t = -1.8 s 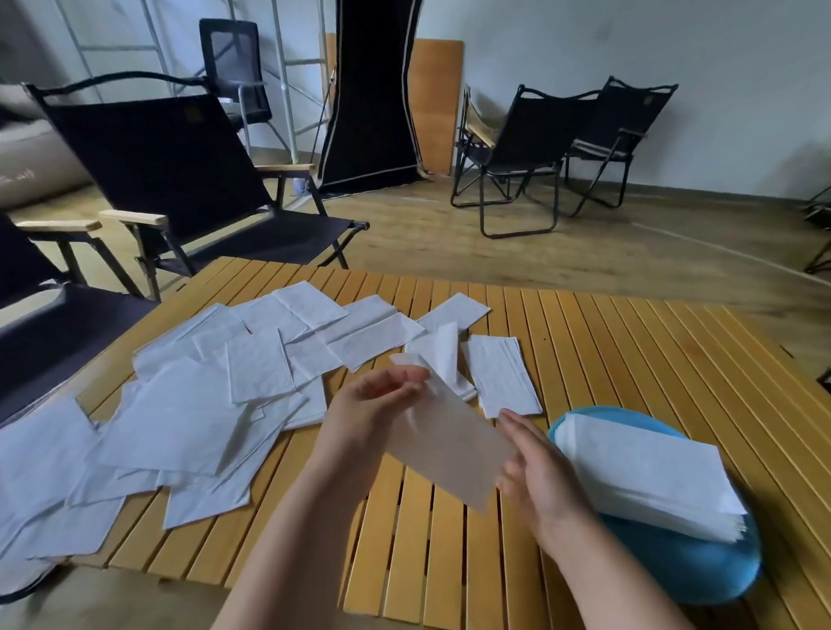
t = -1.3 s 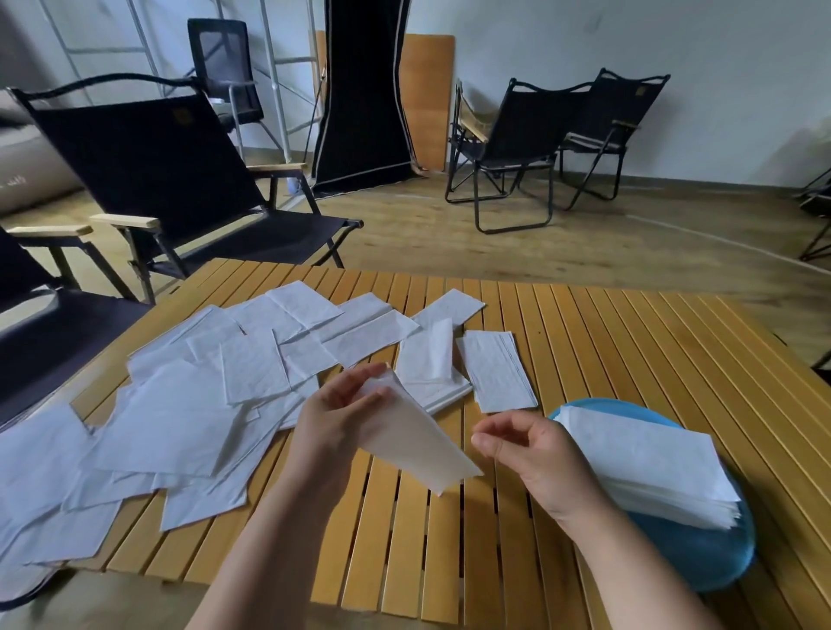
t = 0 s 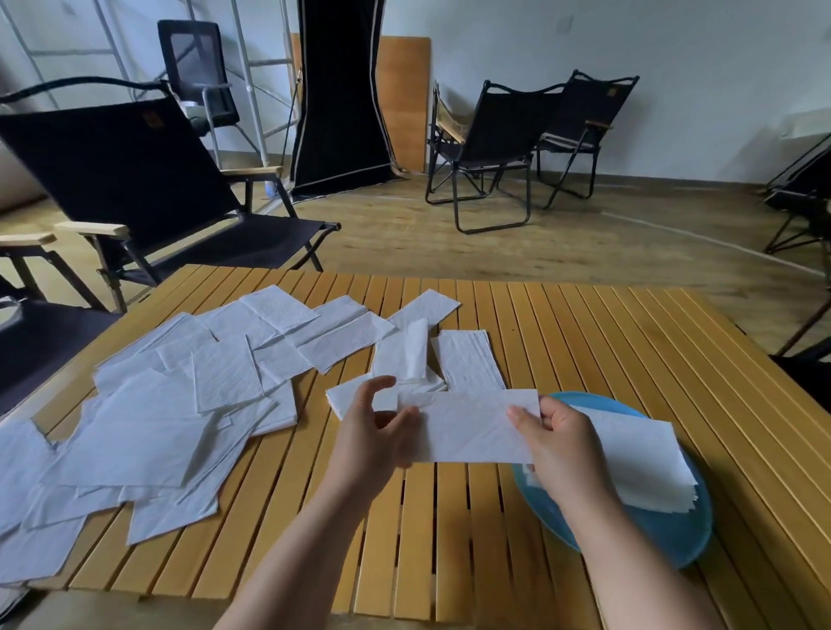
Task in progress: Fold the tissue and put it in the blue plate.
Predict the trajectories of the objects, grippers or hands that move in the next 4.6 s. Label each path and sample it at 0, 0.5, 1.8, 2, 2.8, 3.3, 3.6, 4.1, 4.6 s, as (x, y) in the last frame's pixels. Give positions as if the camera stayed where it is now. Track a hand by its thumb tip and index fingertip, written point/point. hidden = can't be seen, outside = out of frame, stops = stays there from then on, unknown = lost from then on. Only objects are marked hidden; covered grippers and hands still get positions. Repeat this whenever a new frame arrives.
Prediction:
white tissue: (470, 426) (642, 427) (634, 440) stops
white tissue: (415, 347) (415, 347) (415, 347) (415, 347) (440, 394) (425, 453) (435, 450) (427, 462) (437, 463)
left hand: (415, 405)/(401, 380) (535, 393)/(531, 387) (467, 385)/(469, 371) (436, 389)/(435, 377) (418, 387)/(430, 387) (377, 423)/(382, 411) (383, 427)/(393, 418) (391, 417)/(398, 422) (395, 421)/(401, 421)
right hand: (513, 405)/(510, 416) (678, 412)/(694, 401) (603, 409)/(610, 385) (537, 413)/(542, 389) (471, 424)/(483, 390) (465, 429)/(462, 426) (473, 425)/(474, 409) (465, 440)/(459, 433) (475, 427)/(471, 429)

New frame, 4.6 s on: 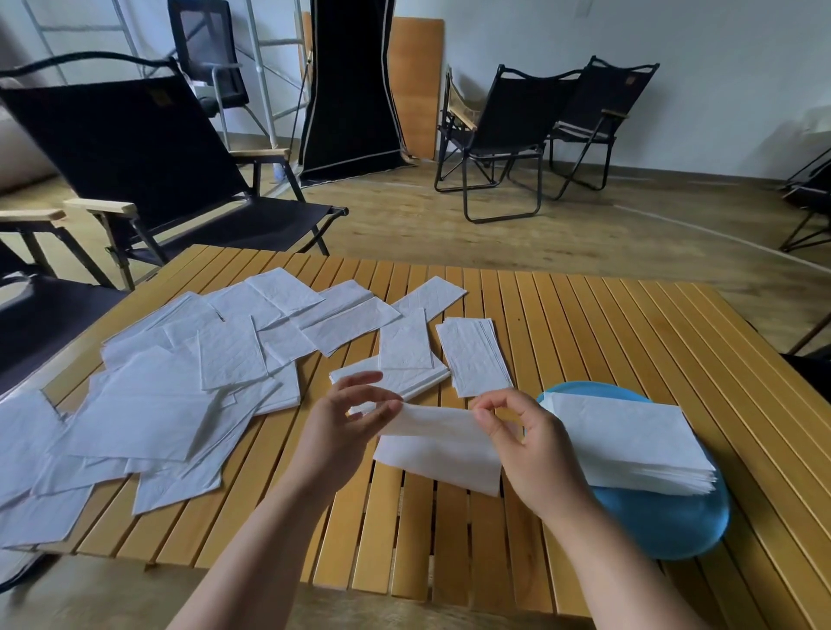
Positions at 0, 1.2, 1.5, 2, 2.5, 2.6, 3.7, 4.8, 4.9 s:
white tissue: (439, 447) (441, 445) (446, 448) (441, 449) (444, 466) (439, 474) (430, 514) stops
white tissue: hidden hidden hidden hidden (382, 379) (382, 379) (395, 385) (438, 479) (433, 483)
blue plate: (632, 486) (632, 486) (641, 481) (646, 480) (654, 479) stops
left hand: (397, 403)/(404, 404) (413, 427)/(403, 388) (412, 444)/(424, 419) (404, 435)/(411, 416) (416, 424)/(419, 410) (411, 426)/(411, 424) (347, 389)/(353, 380) (392, 441)/(388, 442) (390, 446)/(385, 445)
right hand: (478, 412)/(474, 414) (474, 433)/(489, 396) (482, 437)/(481, 402) (485, 445)/(465, 422) (484, 440)/(484, 440) (477, 445)/(482, 450) (474, 445)/(477, 443) (473, 451)/(486, 456) (468, 456)/(484, 459)

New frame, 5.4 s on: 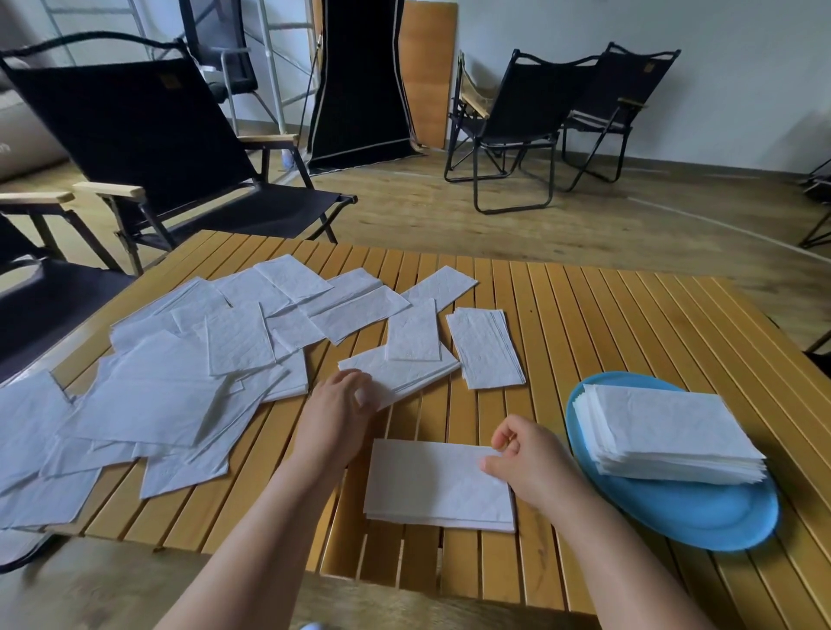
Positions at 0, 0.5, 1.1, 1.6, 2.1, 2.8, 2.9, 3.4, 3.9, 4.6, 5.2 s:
white tissue: (400, 372) (400, 372) (409, 376) (433, 398) (455, 446) (438, 479) stops
white tissue: hidden hidden hidden hidden hidden (400, 373) (400, 373) (400, 373) (403, 372) (408, 359) (450, 447)
left hand: (373, 398)/(371, 371) (369, 396)/(373, 391) (361, 386)/(365, 377) (399, 379)/(416, 384) (403, 402)/(407, 407) (397, 435)/(396, 414) (397, 438)/(399, 428) (375, 396)/(379, 380) (382, 397)/(387, 387) (378, 350)/(394, 353) (402, 408)/(405, 412)
right hand: (481, 456)/(496, 446) (477, 448)/(491, 450) (478, 445)/(491, 448) (477, 396)/(505, 358) (493, 432)/(496, 437) (475, 463)/(501, 431) (477, 465)/(495, 435) (479, 465)/(495, 441) (479, 465)/(495, 440) (472, 412)/(495, 385) (485, 432)/(487, 429)

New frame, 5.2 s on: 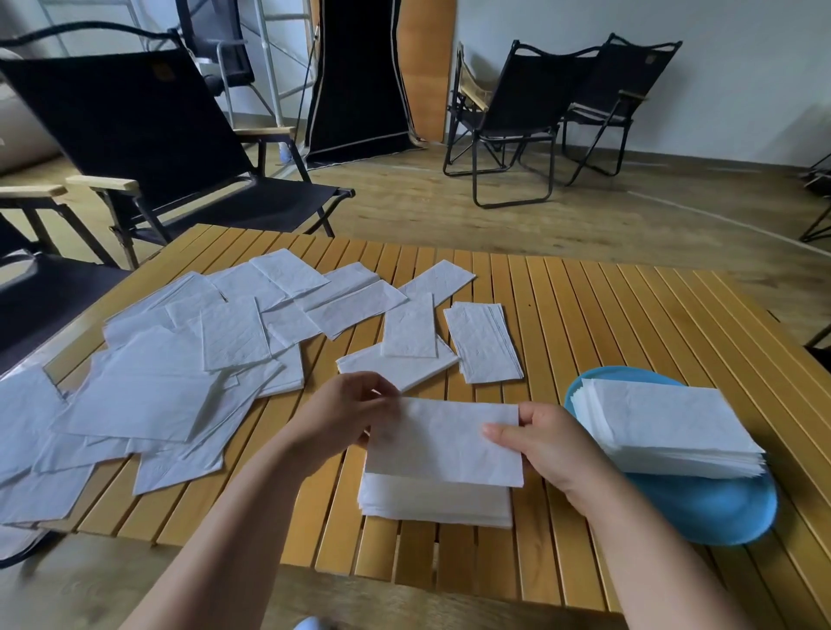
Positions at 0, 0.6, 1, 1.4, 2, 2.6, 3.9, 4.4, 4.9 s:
white tissue: (445, 442) (435, 476) (440, 481) (440, 481) (440, 481) (440, 481) hidden hidden hidden
white tissue: (409, 326) (409, 326) (409, 326) (418, 317) (501, 364) (452, 448) (429, 486) stops
white tissue: hidden hidden hidden hidden hidden (397, 357) (399, 361) (431, 358) (443, 393)
left hand: (397, 403)/(401, 407) (389, 439)/(386, 424) (419, 383)/(424, 357) (414, 371)/(423, 345) (456, 353)/(465, 346) (396, 428)/(410, 413) (366, 390)/(371, 378) (379, 366)/(391, 372) (389, 347)/(399, 356)
right hand: (481, 427)/(484, 424) (473, 463)/(494, 462) (484, 423)/(506, 423) (488, 422)/(504, 422) (514, 373)/(507, 372) (486, 432)/(508, 455) (485, 436)/(500, 448) (485, 410)/(511, 379) (508, 382)/(498, 376)

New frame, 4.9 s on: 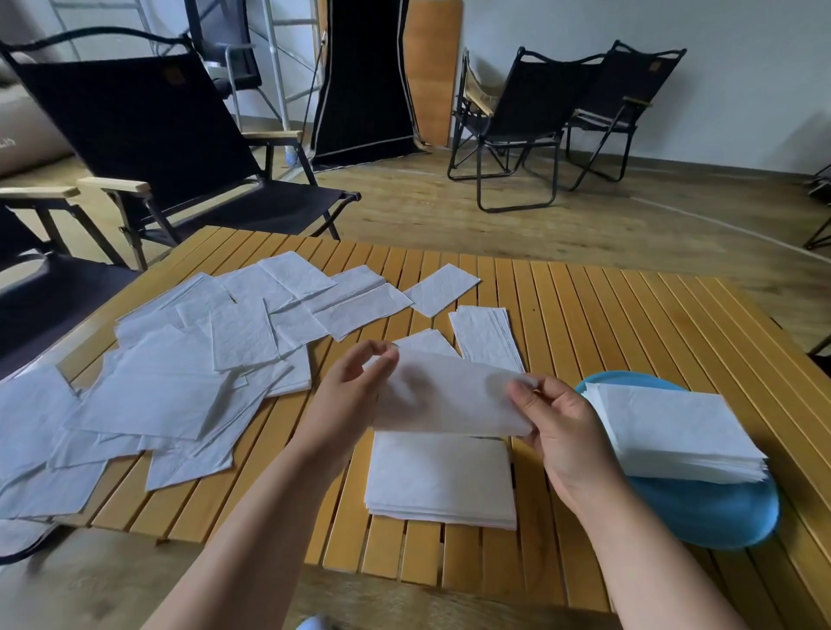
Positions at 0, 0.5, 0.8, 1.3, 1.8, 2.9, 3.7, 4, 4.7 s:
white tissue: (451, 395) (454, 428) (459, 424) (457, 421) (450, 419) (437, 472) (443, 486) stops
left hand: (398, 349)/(407, 358) (407, 374)/(396, 343) (410, 388)/(415, 372) (414, 404)/(419, 375) (406, 390)/(413, 388) (394, 428)/(388, 436) (434, 425)/(435, 453) (396, 417)/(406, 444) (373, 386)/(373, 365)
right hand: (514, 385)/(504, 379) (494, 400)/(520, 354) (506, 395)/(498, 383) (499, 407)/(499, 384) (503, 398)/(504, 398) (479, 445)/(488, 444) (468, 425)/(447, 435) (503, 427)/(489, 432) (523, 409)/(515, 411)

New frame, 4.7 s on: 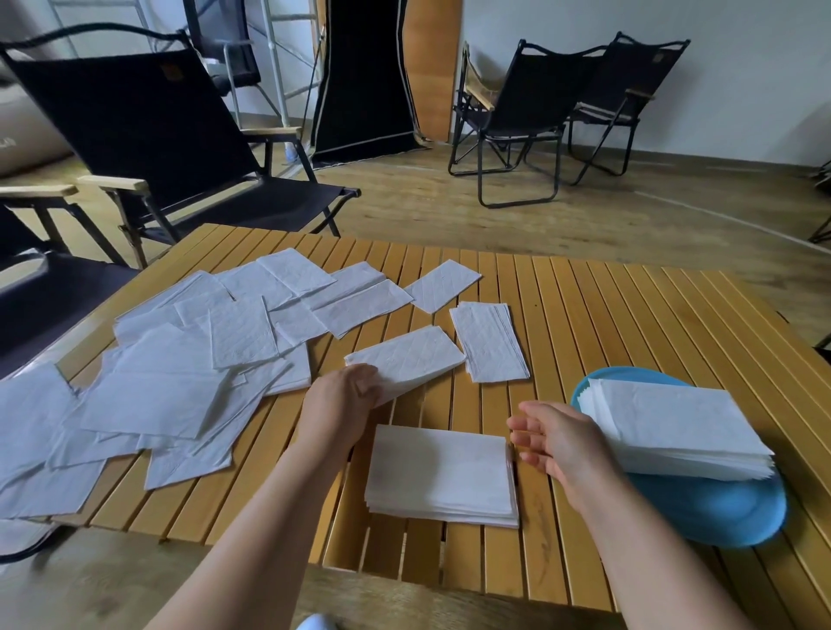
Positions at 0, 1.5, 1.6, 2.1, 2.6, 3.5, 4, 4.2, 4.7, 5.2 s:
white tissue: (408, 360) (444, 455) (441, 461) (438, 470) (438, 470) (438, 470) hidden hidden hidden hidden
white tissue: hidden (405, 360) (405, 360) (405, 360) (412, 367) (447, 410) (435, 463) stops
left hand: (373, 384)/(374, 362) (396, 417)/(391, 419) (394, 423)/(387, 422) (372, 390)/(373, 367) (366, 376)/(369, 370) (401, 365)/(403, 370) (392, 414)/(389, 421) (390, 416)/(376, 408) (373, 392)/(375, 381) (373, 360)/(381, 357)
right hand: (525, 406)/(517, 408) (485, 429)/(501, 449) (482, 435)/(506, 453) (480, 449)/(504, 442) (482, 447)/(503, 438) (497, 389)/(491, 392) (482, 443)/(498, 457) (483, 452)/(499, 458) (489, 443)/(504, 448) (488, 426)/(505, 422)

